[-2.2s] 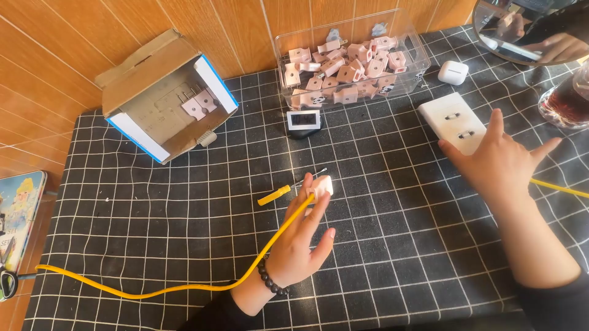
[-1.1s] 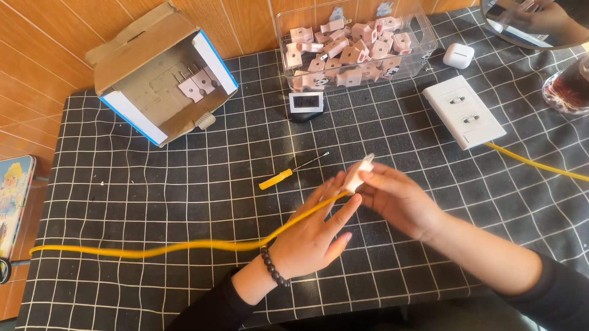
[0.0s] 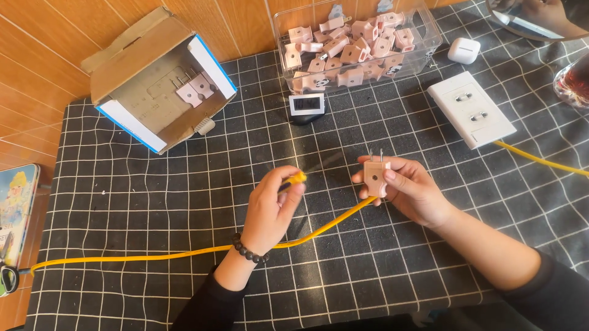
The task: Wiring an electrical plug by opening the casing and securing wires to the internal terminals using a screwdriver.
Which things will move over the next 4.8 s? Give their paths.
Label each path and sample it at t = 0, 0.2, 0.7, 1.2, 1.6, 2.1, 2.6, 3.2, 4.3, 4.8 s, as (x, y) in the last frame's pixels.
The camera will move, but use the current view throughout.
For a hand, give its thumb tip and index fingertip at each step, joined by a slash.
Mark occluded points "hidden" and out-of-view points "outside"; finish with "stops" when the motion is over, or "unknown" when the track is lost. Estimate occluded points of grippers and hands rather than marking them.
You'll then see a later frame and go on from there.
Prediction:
yellow cable: (210, 250) (205, 248) (204, 244) (204, 243) (203, 243) (202, 240) (203, 239) stops
yellow-handled screwdriver: (299, 177) (315, 191) (314, 190) (314, 190) (311, 194) (310, 189) (312, 194) stops
metal plug prong: (381, 154) (379, 155) (377, 154) (374, 153) (369, 160) (371, 158) (375, 157) (369, 162) (369, 160) (378, 157)
left hand: (300, 184)/(299, 171) (315, 199)/(320, 183) (310, 198)/(316, 187) (305, 198)/(323, 194) (311, 196)/(313, 184) (305, 195)/(312, 175) (306, 202)/(316, 183) (298, 192)/(306, 188) (300, 192)/(309, 186) (303, 191)/(310, 185)
right hand: (384, 172)/(359, 159) (380, 170)/(354, 158) (381, 169)/(353, 159) (379, 170)/(357, 156) (366, 183)/(361, 161) (367, 178)/(363, 160) (370, 182)/(366, 159) (369, 186)/(368, 161) (369, 184)/(367, 159) (364, 180)/(361, 161)

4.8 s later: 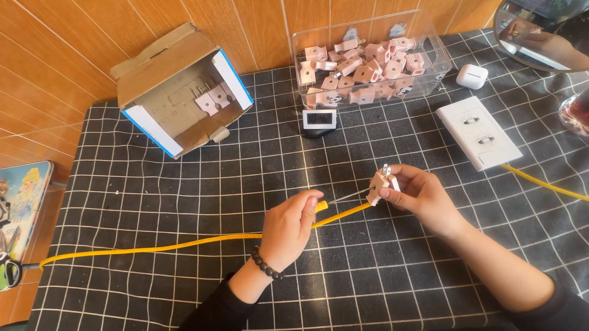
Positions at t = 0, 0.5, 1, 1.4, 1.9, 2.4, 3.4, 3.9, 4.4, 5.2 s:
yellow cable: (212, 239) (214, 247) (222, 247) (222, 246) (226, 239) stops
yellow-handled screwdriver: (322, 205) (337, 227) (335, 226) (334, 226) (336, 215) (327, 205) (325, 206) (324, 202) (335, 223) (338, 228)
pink plug casing base half: (390, 185) (397, 185) (428, 161) (429, 175) (424, 160) stops
pink plug casing cover half: (376, 188) (383, 183) (413, 155) (411, 157) (407, 160) stops
metal plug prong: (387, 171) (399, 169) (387, 170) (387, 172) (391, 179) (386, 188) (381, 190) (379, 186) (384, 181) (385, 153)
metal plug prong: (385, 169) (395, 168) (383, 170) (383, 174) (382, 178) (381, 180) (380, 182) (376, 181) (375, 175) (380, 185)
left hand: (314, 200)/(321, 195) (330, 228)/(336, 221) (336, 227)/(332, 223) (335, 225)/(332, 223) (338, 222)/(339, 204) (323, 207)/(331, 194) (316, 204)/(323, 196) (314, 197)/(322, 192) (330, 223)/(331, 214) (332, 225)/(336, 216)
right hand: (373, 192)/(371, 174) (392, 176)/(380, 170) (410, 158)/(410, 151) (400, 169)/(392, 167) (393, 179)/(393, 177) (390, 188)/(388, 183) (381, 193)/(381, 185) (382, 184)/(382, 181) (388, 178)/(390, 177) (388, 183)/(377, 174)

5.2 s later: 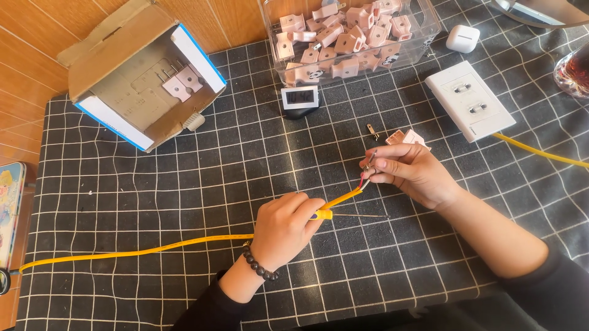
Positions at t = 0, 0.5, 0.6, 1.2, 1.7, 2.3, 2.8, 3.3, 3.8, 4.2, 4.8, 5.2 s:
yellow cable: (201, 240) (199, 238) (199, 238) (200, 237) (201, 235) (202, 236) (191, 222) stops
yellow-handled screwdriver: (326, 214) (307, 190) (307, 191) (310, 196) (312, 190) (322, 209) (292, 188) (331, 254) (333, 255) (328, 253) (328, 251) (324, 255)
pink plug casing base half: (414, 139) (414, 139) (414, 139) (414, 139) (414, 139) (414, 139) (414, 139) (414, 139) (414, 139) (411, 143) (407, 137) (356, 189)
metal plug prong: (369, 165) (373, 170) (372, 170) (370, 173) (371, 171) (374, 168) (370, 171) (353, 222) (353, 226) (349, 221) stops
left hand: (320, 211)/(323, 202) (305, 194)/(308, 182) (305, 193)/(307, 181) (303, 195)/(310, 180) (309, 194)/(314, 176) (323, 210)/(320, 200) (292, 187)/(289, 171) (323, 224)/(349, 224) (334, 222)/(347, 221) (336, 218)/(336, 220) stops
right hand: (377, 163)/(366, 153) (375, 163)/(369, 162) (375, 164)/(369, 164) (372, 173)/(370, 170) (373, 170)/(371, 167) (376, 163)/(373, 161) (374, 165)/(371, 163) (350, 231)/(347, 224) (358, 225)/(349, 217) (395, 153)/(405, 123) (400, 144)/(412, 130) (360, 195)/(354, 218)

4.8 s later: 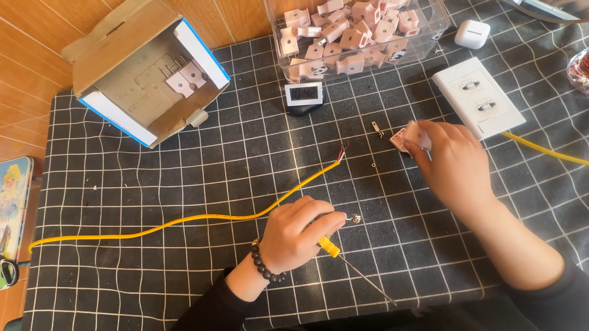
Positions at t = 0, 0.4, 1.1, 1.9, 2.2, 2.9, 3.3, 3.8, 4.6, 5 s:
yellow-handled screwdriver: (333, 250) (329, 254) (329, 254) (326, 190) (332, 198) (328, 193) (324, 193) stops
pink plug casing base half: (416, 136) (364, 189) (361, 218) (386, 165) (391, 164) (387, 169) (386, 168) (384, 169) (382, 169) (401, 152)
metal plug prong: (354, 219) (352, 216) (353, 220) (377, 158) (377, 156) (373, 160) (372, 159) (370, 160) (370, 160) (397, 140)
left hand: (341, 216)/(340, 218) (341, 220)/(341, 217) (335, 218)/(344, 215) (326, 203)/(324, 175) (333, 213)/(335, 192) (334, 209)/(329, 180) (324, 199)/(323, 180) (320, 198)/(322, 185) (325, 202)/(332, 192) (315, 195)/(324, 189)
right hand: (407, 143)/(420, 129) (367, 194)/(360, 217) (351, 238)/(351, 240) (377, 165)/(381, 187) (377, 163)/(383, 187) (378, 172)/(393, 186) (378, 172)/(375, 169) (377, 172)/(374, 171) (378, 173)/(374, 171) (395, 146)/(380, 144)

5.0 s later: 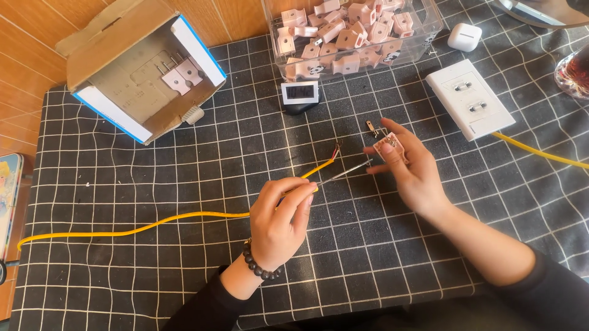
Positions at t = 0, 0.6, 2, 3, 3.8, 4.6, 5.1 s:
yellow-handled screwdriver: (316, 188) (283, 209) (307, 240) (312, 195) (309, 198) (314, 193) (311, 190)
pink plug casing base half: (390, 149) (393, 145) (352, 210) (373, 160) (370, 163) (372, 160) (396, 133)
metal plug prong: (372, 128) (361, 132) (339, 207) (361, 153) (357, 155) (360, 151) (384, 126)
metal plug prong: (387, 139) (387, 134) (340, 201) (369, 150) (364, 153) (366, 149) (392, 123)
left hand: (307, 192)/(316, 186) (313, 194)/(313, 183) (328, 213)/(335, 204) (318, 205)/(318, 193) (331, 209)/(325, 187) (321, 197)/(321, 180) (310, 194)/(311, 187)
right hand: (386, 144)/(371, 142) (390, 140)/(370, 145) (347, 214)/(352, 229) (368, 166)/(362, 167) (368, 170)/(365, 158) (369, 165)/(365, 163) (394, 136)/(401, 138)

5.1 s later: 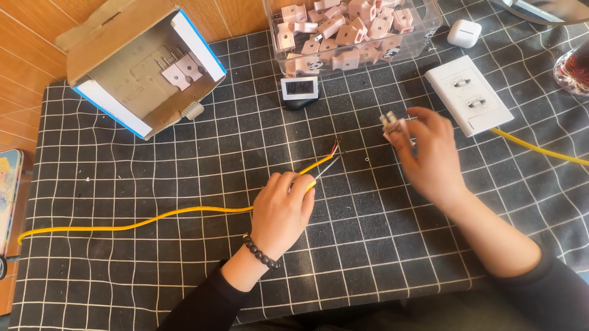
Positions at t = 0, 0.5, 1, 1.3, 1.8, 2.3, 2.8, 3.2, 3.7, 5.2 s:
yellow-handled screwdriver: (311, 184) (301, 181) (300, 176) stops
pink plug casing base half: (396, 130) (388, 145) (354, 192) (354, 200) (344, 191) (344, 195) (368, 162) (347, 186) (361, 157) (327, 186)
pink plug casing cover half: (397, 139) (396, 140) (339, 196) (336, 211) (333, 201) (338, 198) (366, 164) (344, 188) (360, 161) (322, 189)
metal plug prong: (385, 122) (374, 140) (345, 182) (345, 187) (330, 173) (328, 177) (357, 157) hidden hidden hidden
metal plug prong: (392, 120) (380, 138) (352, 177) (350, 184) (341, 172) (338, 175) (360, 152) hidden hidden hidden
left hand: (310, 190)/(311, 183) (306, 189)/(305, 177) (342, 212)/(335, 179) (347, 233)/(337, 189) (342, 214)/(330, 182) (345, 217)/(336, 181) (318, 195)/(318, 182) (315, 193)/(320, 175) (321, 203)/(333, 201) (329, 197)/(325, 181)
right hand: (394, 132)/(401, 135) (383, 151)/(388, 149) (349, 191)/(337, 199) (352, 200)/(339, 214) (341, 190)/(326, 185) (338, 205)/(326, 190) (370, 171)/(376, 145) (350, 194)/(338, 180) (361, 166)/(354, 161) (340, 209)/(333, 185)

